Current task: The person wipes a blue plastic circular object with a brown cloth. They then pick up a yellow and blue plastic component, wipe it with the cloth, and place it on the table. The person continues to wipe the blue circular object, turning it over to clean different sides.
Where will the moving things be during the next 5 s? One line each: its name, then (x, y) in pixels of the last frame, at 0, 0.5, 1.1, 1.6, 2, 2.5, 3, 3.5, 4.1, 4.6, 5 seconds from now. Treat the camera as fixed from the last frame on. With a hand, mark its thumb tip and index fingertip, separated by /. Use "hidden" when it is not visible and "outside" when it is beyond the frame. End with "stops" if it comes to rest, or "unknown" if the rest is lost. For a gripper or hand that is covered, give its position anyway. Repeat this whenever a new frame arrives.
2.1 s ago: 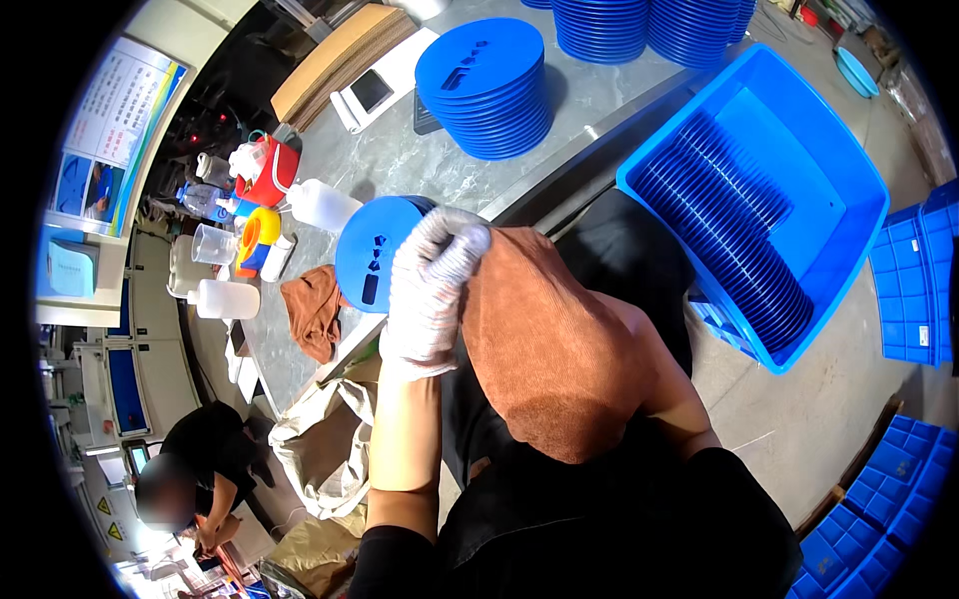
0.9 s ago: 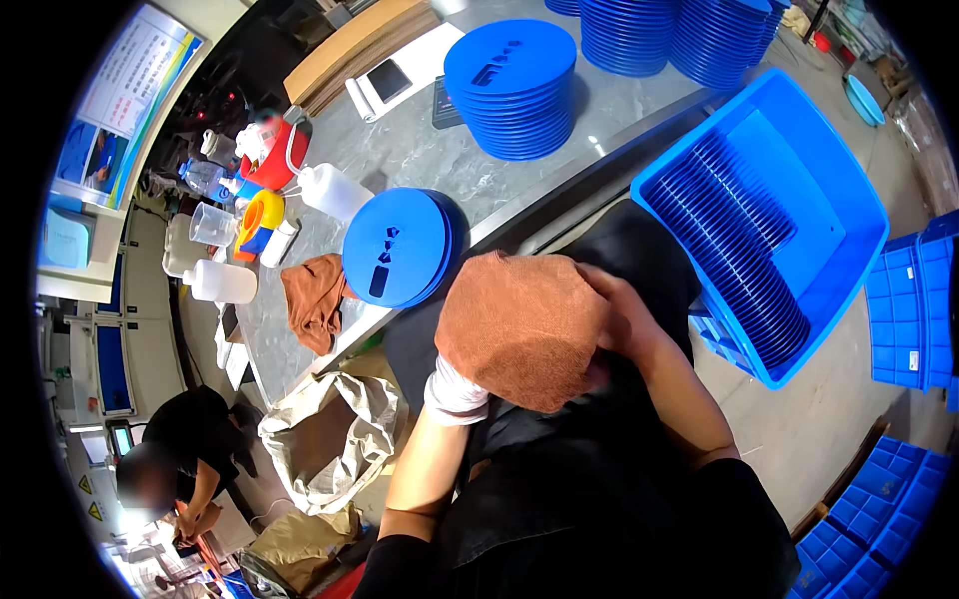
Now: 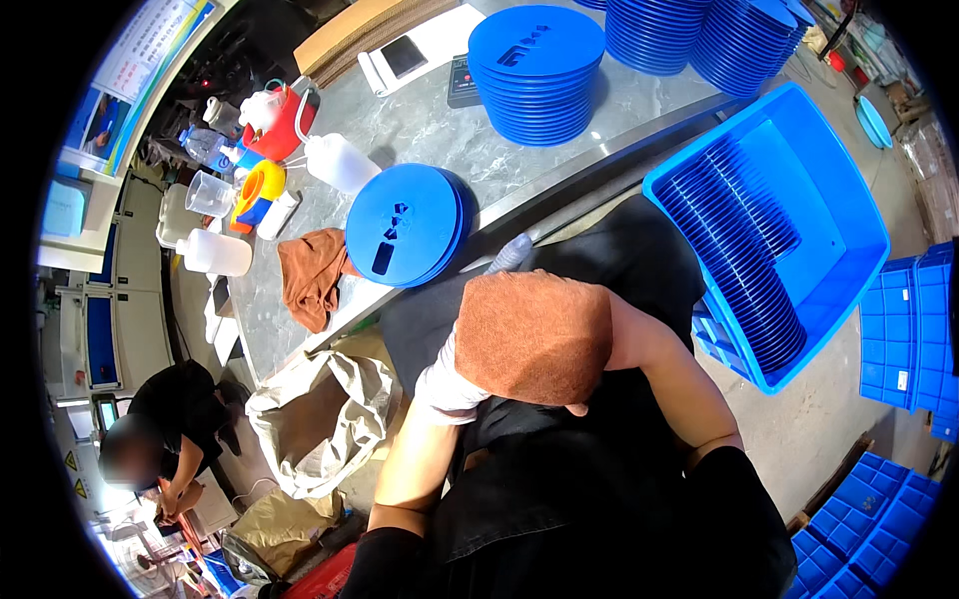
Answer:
brown cloth-wrapped pad: (532, 337) (487, 296) (528, 350) (496, 356) (377, 365) (306, 402) (338, 406) (347, 405) (299, 418) (323, 426) (338, 421)
yellow and blue tape dispenser: (258, 193) (258, 193) (258, 193) (258, 193) (258, 193) (258, 193) (259, 196) (254, 181) (283, 257) (349, 397) (360, 391)
left hand: (514, 303)/(519, 245) (512, 310)/(463, 255) (563, 342)/(553, 264) (508, 324)/(480, 270) (399, 350)/(353, 324) (298, 401)/(296, 376) (337, 390)/(336, 374) (345, 392)/(343, 379) (287, 417)/(295, 391) (323, 428)/(316, 401) (362, 430)/(330, 391)
right hand: (556, 368)/(531, 318) (530, 356)/(565, 272) (533, 386)/(512, 309) (505, 382)/(488, 297) (411, 379)/(377, 346) (277, 325)/(263, 322) (267, 202)/(256, 176) (257, 186)/(263, 171) (264, 186)/(266, 221) (351, 395)/(343, 357) (362, 387)/(348, 356)

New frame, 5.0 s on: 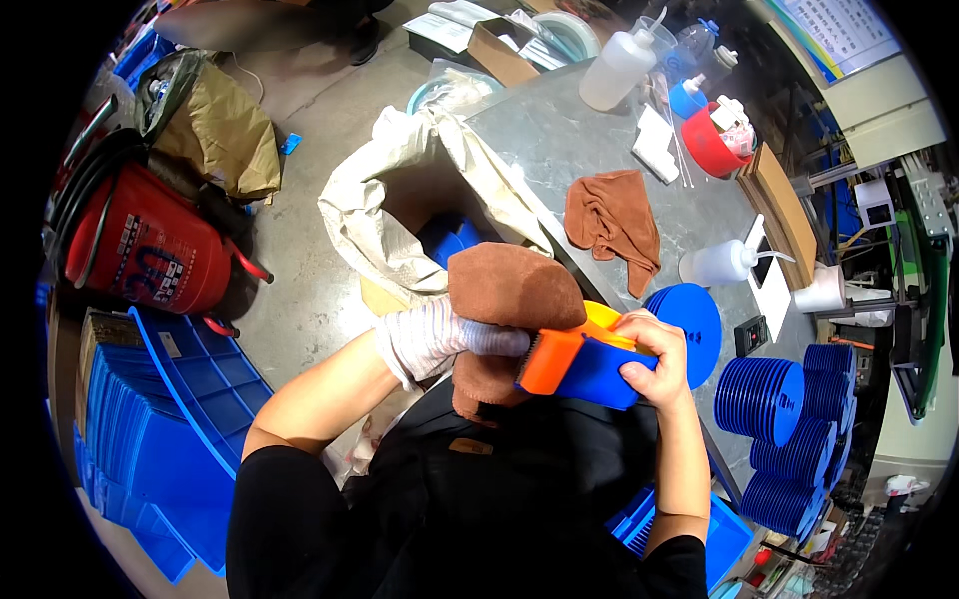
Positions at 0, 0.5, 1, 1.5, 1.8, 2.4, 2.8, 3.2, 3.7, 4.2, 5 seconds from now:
brown cloth-wrapped pad: (509, 304) (462, 323) (403, 310) (475, 290) (516, 279) (523, 243) (540, 226) (535, 220) (410, 284) (442, 281) (502, 267)
yellow and blue tape dispenser: (589, 359) (581, 369) (606, 262) (588, 278) (599, 303) (606, 310) (613, 306) (619, 314) (637, 313) (589, 314) (593, 329)
left hand: (517, 347)/(551, 295) (487, 395)/(517, 304) (470, 351)/(463, 276) (509, 306)/(530, 243) (530, 325)/(551, 219) (517, 276)/(494, 213) (527, 244)/(530, 213) (566, 283)/(553, 250) (411, 316)/(435, 255) (472, 272)/(490, 225) (479, 276)/(493, 255)
right hand: (608, 373)/(615, 335) (617, 447)/(611, 346) (636, 326)/(649, 253) (585, 333)/(607, 267) (565, 348)/(602, 295) (568, 343)/(617, 306) (561, 335)/(612, 319) (564, 344)/(617, 324) (635, 385)/(667, 327) (598, 376)/(613, 296) (578, 392)/(615, 335)

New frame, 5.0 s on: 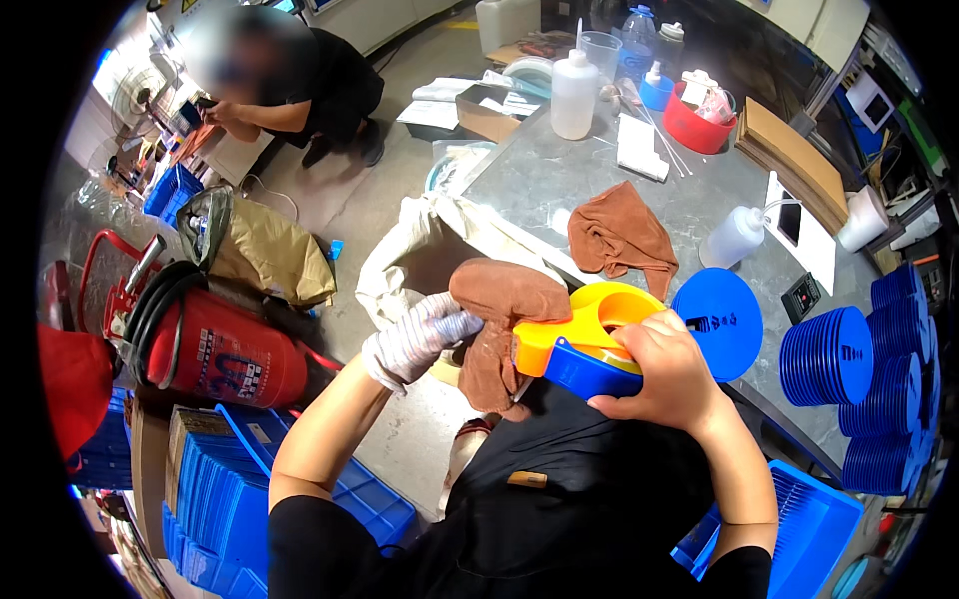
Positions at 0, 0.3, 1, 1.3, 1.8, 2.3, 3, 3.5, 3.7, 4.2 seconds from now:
brown cloth-wrapped pad: (503, 310) (490, 302) (447, 350) (327, 297) (410, 330) (388, 310) (344, 297) (297, 276) (338, 262) (435, 260)
yellow and blue tape dispenser: (593, 341) (571, 345) (599, 344) (585, 345) (560, 466) (583, 438) (629, 276) (620, 235) (614, 219) (641, 197)
left hand: (480, 322)/(498, 302) (498, 336)/(518, 286) (455, 359)/(457, 303) (344, 330)/(332, 261) (414, 357)/(425, 300) (396, 327)/(409, 275) (350, 302)/(358, 263) (302, 278)/(311, 246) (353, 274)/(352, 230) (455, 273)/(454, 224)
right hand: (598, 403)/(618, 341) (587, 404)/(607, 341) (651, 416)/(656, 334) (640, 419)/(640, 334) (594, 498)/(577, 453) (600, 485)/(612, 437) (664, 335)/(674, 270) (651, 289)/(659, 231) (633, 265)/(649, 217) (616, 220)/(645, 197)

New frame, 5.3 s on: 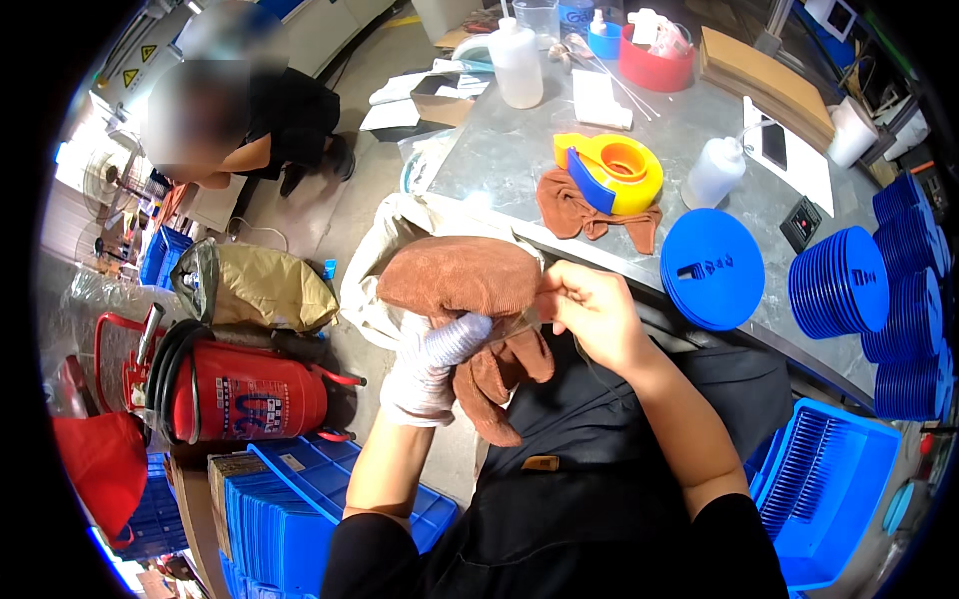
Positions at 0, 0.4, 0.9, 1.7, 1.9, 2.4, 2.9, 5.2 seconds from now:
brown cloth-wrapped pad: (469, 299) (517, 302) (527, 317) (532, 328) (533, 327) (529, 337) (526, 336) (548, 296)
left hand: (485, 325)/(473, 260) (518, 333)/(520, 268) (484, 294)/(497, 284) (551, 364)/(542, 326) (552, 361)/(538, 321) (557, 345)/(545, 318) (540, 361)/(521, 305) (544, 323)/(532, 282)
right hand: (539, 301)/(533, 298) (539, 309)/(529, 270) (546, 323)/(543, 315) (551, 345)/(543, 333) (550, 344)/(543, 336) (554, 349)/(546, 354) (567, 347)/(562, 333) (584, 305)/(584, 304)

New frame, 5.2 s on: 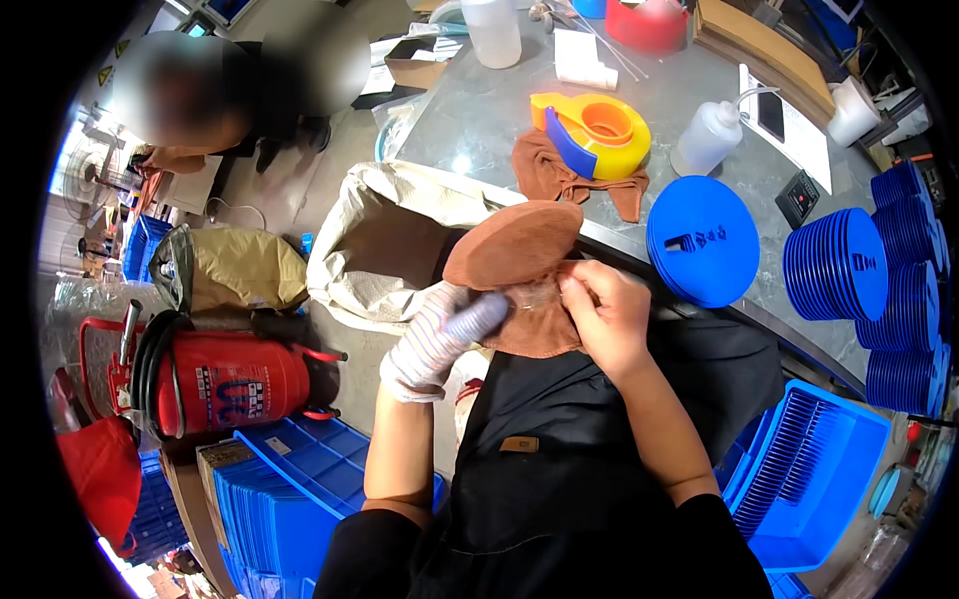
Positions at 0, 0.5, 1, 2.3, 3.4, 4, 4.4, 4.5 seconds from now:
brown cloth-wrapped pad: (520, 270) (476, 289) (490, 307) (466, 314) (515, 310) (624, 286) (640, 271) (638, 271)
left hand: (515, 301)/(503, 254) (505, 318)/(493, 269) (498, 343)/(513, 283) (474, 310)/(498, 265) (541, 363)/(514, 270) (511, 291)/(556, 256) (525, 309)/(536, 244) (578, 313)/(569, 265)
right hand: (560, 279)/(560, 278) (573, 312)/(572, 296) (553, 283)/(550, 276) (568, 265)/(571, 235) (546, 358)/(547, 304) (649, 293)/(584, 259) (632, 287)/(595, 252) (599, 293)/(599, 239)

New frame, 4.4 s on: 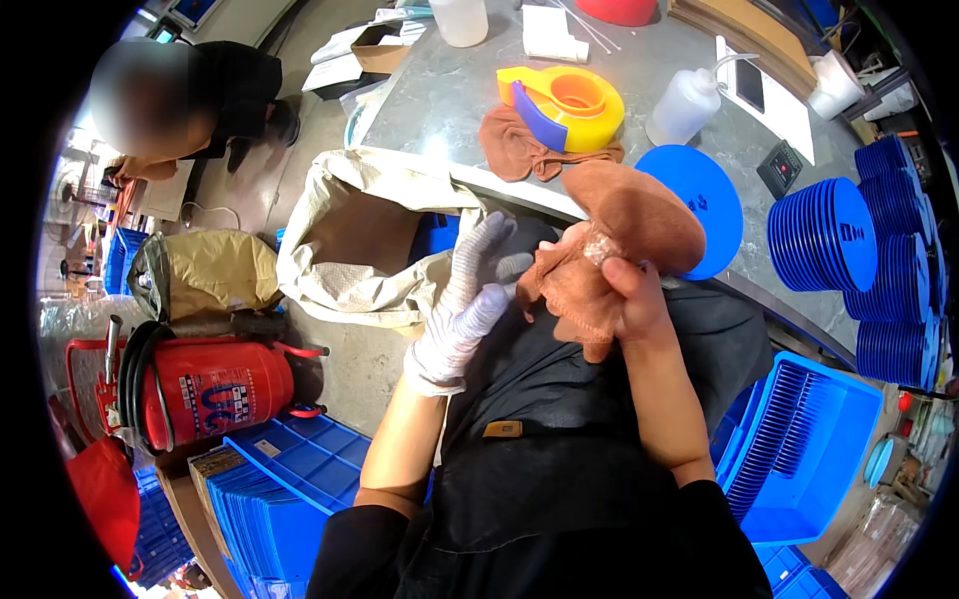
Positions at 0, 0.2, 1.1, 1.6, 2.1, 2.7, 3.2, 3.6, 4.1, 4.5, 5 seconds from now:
brown cloth-wrapped pad: (617, 244) (616, 245) (571, 209) (561, 212) (576, 245) (503, 212) (493, 238) (387, 229) (386, 230) (419, 204) (436, 180)
yellow and blue tape dispenser: (565, 108) (565, 108) (565, 108) (565, 108) (565, 108) (565, 108) (565, 108) (550, 100) (591, 64) (568, 222) (608, 237)
left hand: (495, 290)/(506, 222) (554, 292)/(541, 242) (570, 296)/(576, 269) (467, 245)/(503, 220) (567, 303)/(550, 206) (523, 246)/(502, 206) (509, 297)/(515, 246) (394, 259)/(406, 204) (368, 246)/(400, 207) (400, 214)/(421, 177) (412, 192)/(442, 149)
right hand: (610, 262)/(569, 227) (575, 269)/(573, 213) (588, 197)/(541, 199) (565, 218)/(537, 196) (565, 277)/(516, 217) (499, 314)/(521, 220) (525, 297)/(520, 229) (531, 138)/(562, 89) (589, 89)/(596, 81) (607, 246)/(606, 181) (661, 258)/(639, 195)

